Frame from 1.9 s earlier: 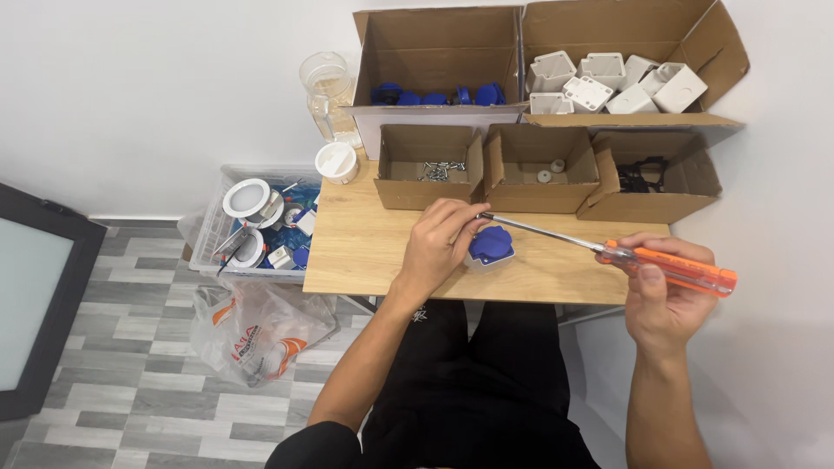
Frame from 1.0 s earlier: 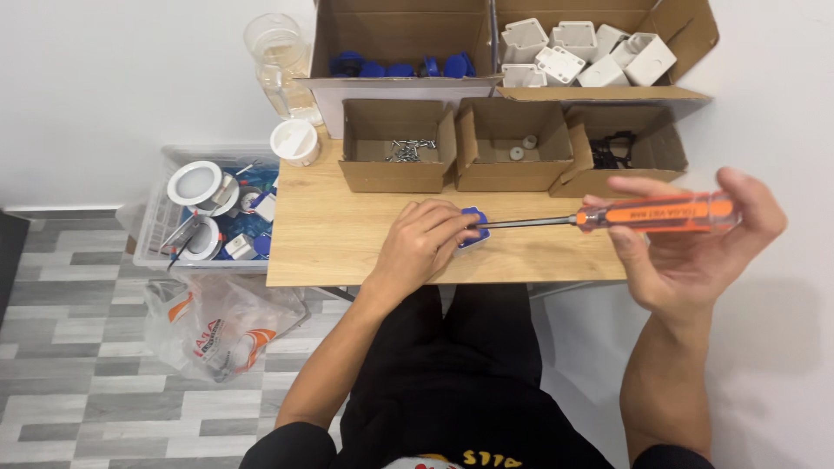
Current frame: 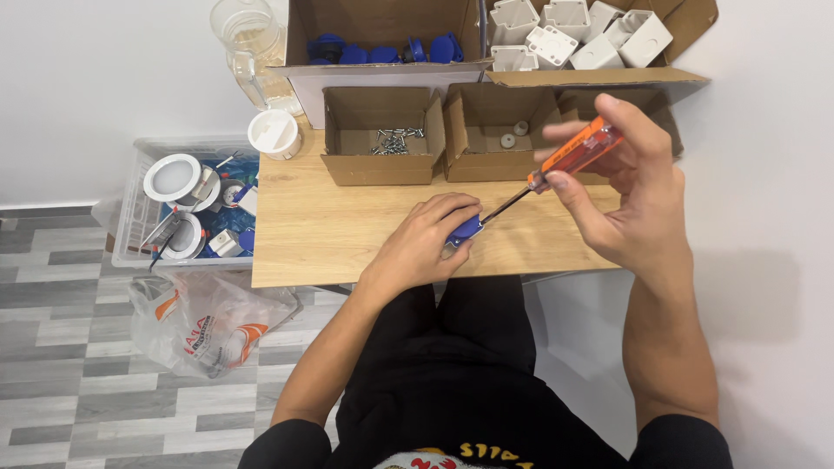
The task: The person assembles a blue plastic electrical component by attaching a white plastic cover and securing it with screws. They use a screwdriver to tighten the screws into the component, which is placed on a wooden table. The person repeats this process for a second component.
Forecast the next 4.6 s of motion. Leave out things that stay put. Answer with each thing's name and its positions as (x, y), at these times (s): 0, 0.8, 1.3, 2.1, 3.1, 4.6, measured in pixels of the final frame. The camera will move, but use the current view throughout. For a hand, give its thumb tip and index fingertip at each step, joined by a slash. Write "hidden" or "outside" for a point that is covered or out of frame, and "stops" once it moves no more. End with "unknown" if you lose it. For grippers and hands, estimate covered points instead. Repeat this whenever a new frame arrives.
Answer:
right hand: (557, 173)/(599, 106) (519, 159)/(558, 114) (560, 168)/(556, 109) (512, 148)/(578, 128) (510, 168)/(569, 134) (490, 180)/(568, 128)

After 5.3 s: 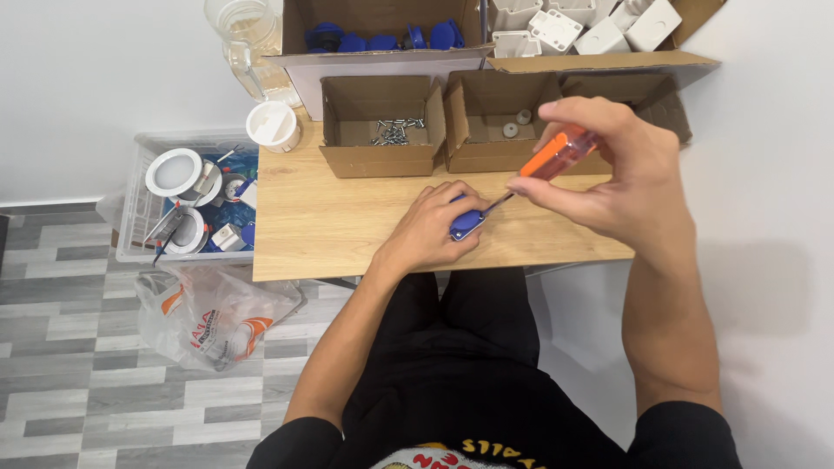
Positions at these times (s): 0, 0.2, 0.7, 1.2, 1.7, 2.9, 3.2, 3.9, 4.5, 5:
right hand: (507, 183)/(548, 112) (498, 161)/(554, 107) (537, 161)/(528, 112) (519, 188)/(544, 113) (491, 162)/(543, 105) (495, 149)/(539, 103) (543, 180)/(534, 112) (499, 156)/(553, 99) (536, 187)/(538, 129) (498, 166)/(534, 114)

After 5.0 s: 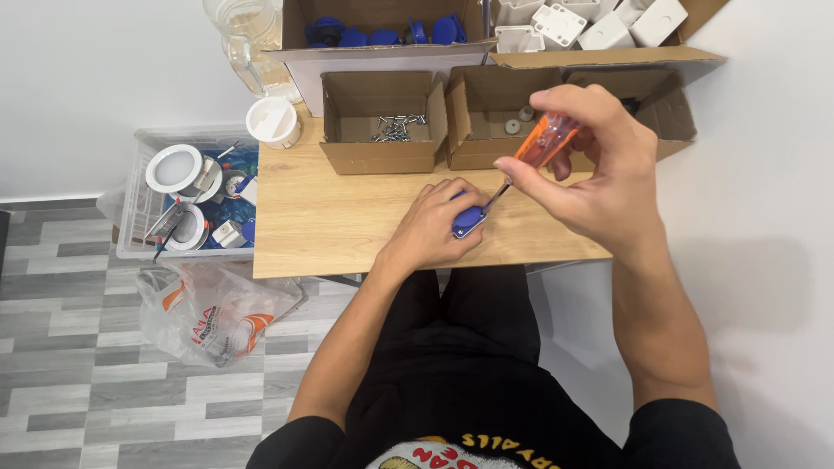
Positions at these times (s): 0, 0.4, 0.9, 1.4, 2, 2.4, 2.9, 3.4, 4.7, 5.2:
orange-handled screwdriver: (530, 154) (524, 149) (521, 150) (527, 160) (524, 189) (536, 163) (590, 179) (541, 210) (518, 205) (518, 205)
blue socket with white housing: (467, 219) (468, 218) (469, 216) (467, 219) (468, 218) (471, 216) (470, 217) (454, 201) (478, 212) (462, 211)
left hand: (481, 228)/(486, 207) (481, 226)/(484, 204) (480, 226)/(483, 204) (477, 228)/(481, 209) (480, 225)/(481, 203) (481, 221)/(482, 201) (477, 237)/(483, 194) (462, 219)/(439, 176) (459, 220)/(476, 173) (467, 232)/(456, 174)
right hand: (500, 160)/(537, 106) (521, 157)/(530, 86) (517, 173)/(532, 105) (521, 181)/(536, 119) (534, 193)/(548, 143) (560, 156)/(573, 114) (624, 171)/(674, 159) (552, 210)/(575, 193) (497, 223)/(487, 184) (468, 243)/(478, 195)

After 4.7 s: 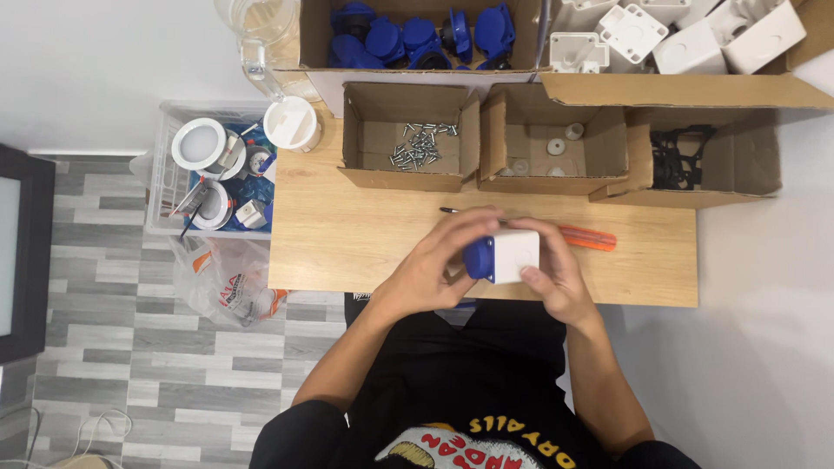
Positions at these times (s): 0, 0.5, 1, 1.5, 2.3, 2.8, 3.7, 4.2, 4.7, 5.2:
blue socket with white housing: (503, 257) (485, 254) (482, 248) (485, 245) (485, 246) (479, 256) (346, 275) (191, 186) (248, 190) hidden
left hand: (481, 266)/(505, 230) (488, 283)/(483, 216) (484, 275)/(484, 229) (487, 275)/(480, 213) (486, 279)/(483, 219) (484, 281)/(480, 222) (335, 284)/(365, 247) (185, 180)/(183, 183) (223, 188)/(218, 186) (189, 114)/(190, 107)
right hand: (523, 266)/(518, 217) (489, 284)/(505, 239) (503, 266)/(507, 207) (495, 275)/(502, 223) (510, 253)/(502, 207) (494, 279)/(503, 231) (486, 292)/(472, 266) (475, 285)/(458, 267) stops

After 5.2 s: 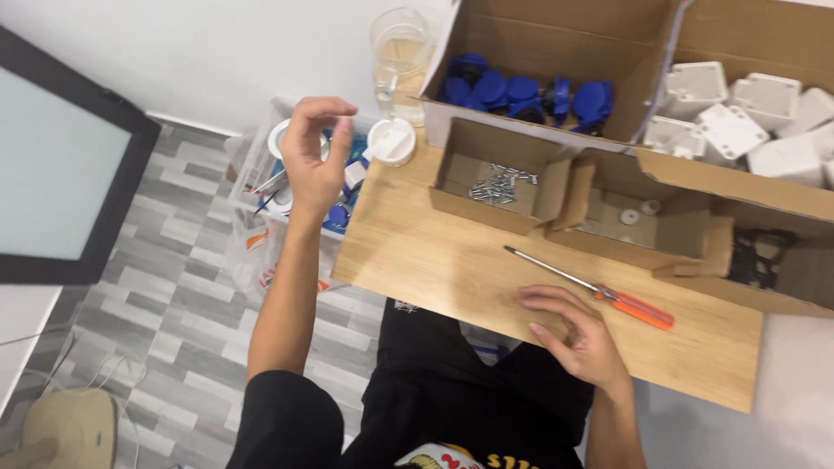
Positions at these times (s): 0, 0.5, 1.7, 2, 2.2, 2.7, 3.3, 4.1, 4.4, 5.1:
blue socket with black core: (558, 99) (558, 99) (576, 85) (599, 72) (557, 151) (520, 261) (535, 295) (529, 292) stops
black rubber gasket: hidden hidden hidden hidden hidden hidden hidden (797, 258) (706, 282) (626, 290)
left hand: (342, 118)/(344, 112) (613, 95)/(611, 46) (575, 121)/(594, 80) (612, 122)/(681, 32) (599, 206)/(627, 116) (534, 302)/(521, 237) (541, 325)/(534, 280) (530, 340)/(525, 300) (402, 401)/(442, 390) outside/(436, 423)
right hand: (530, 325)/(522, 306) (537, 331)/(528, 313) (549, 323)/(540, 311) (549, 323)/(540, 308) (552, 326)/(543, 314) (779, 248)/(788, 233) (774, 267)/(761, 245) (820, 264)/(832, 264) (730, 292)/(741, 290) (648, 300)/(657, 298)

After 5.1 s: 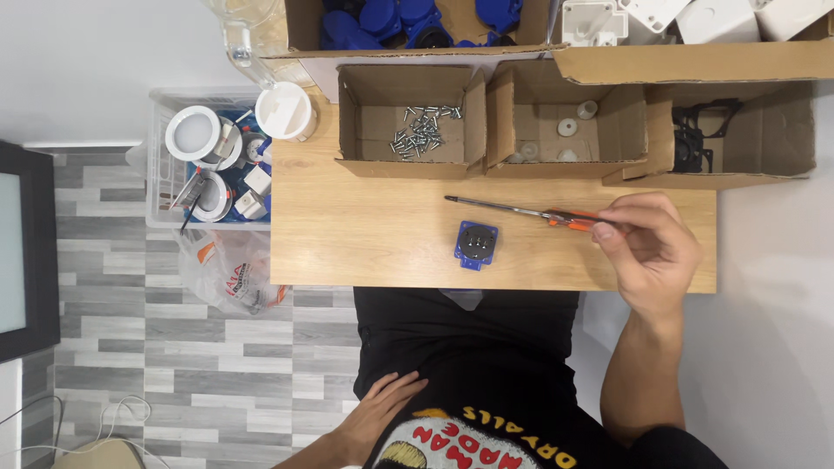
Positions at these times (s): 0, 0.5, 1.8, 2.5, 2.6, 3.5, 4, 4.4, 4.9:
blue socket with black core: (476, 244) (476, 244) (476, 244) (476, 244) (476, 244) (476, 244) (487, 241) (491, 239) (495, 241)
black rubber gasket: (573, 218) (555, 220) (535, 232) (523, 236) (523, 237) (519, 252) (493, 249) (496, 255) (501, 253)
left hand: (415, 465)/(425, 395) (408, 440)/(418, 403) (414, 447)/(411, 393) (403, 451)/(413, 387) (412, 446)/(414, 389) (472, 288)/(450, 234) (491, 271)/(467, 220) (487, 269)/(473, 231) (486, 270)/(487, 216)
right hand: (597, 223)/(605, 218) (572, 228)/(578, 220) (549, 237)/(554, 230) (540, 244)/(545, 234) (541, 242)/(544, 232) (542, 247)/(550, 228) (516, 242)/(520, 232) (517, 247)/(519, 235) (523, 246)/(522, 231)

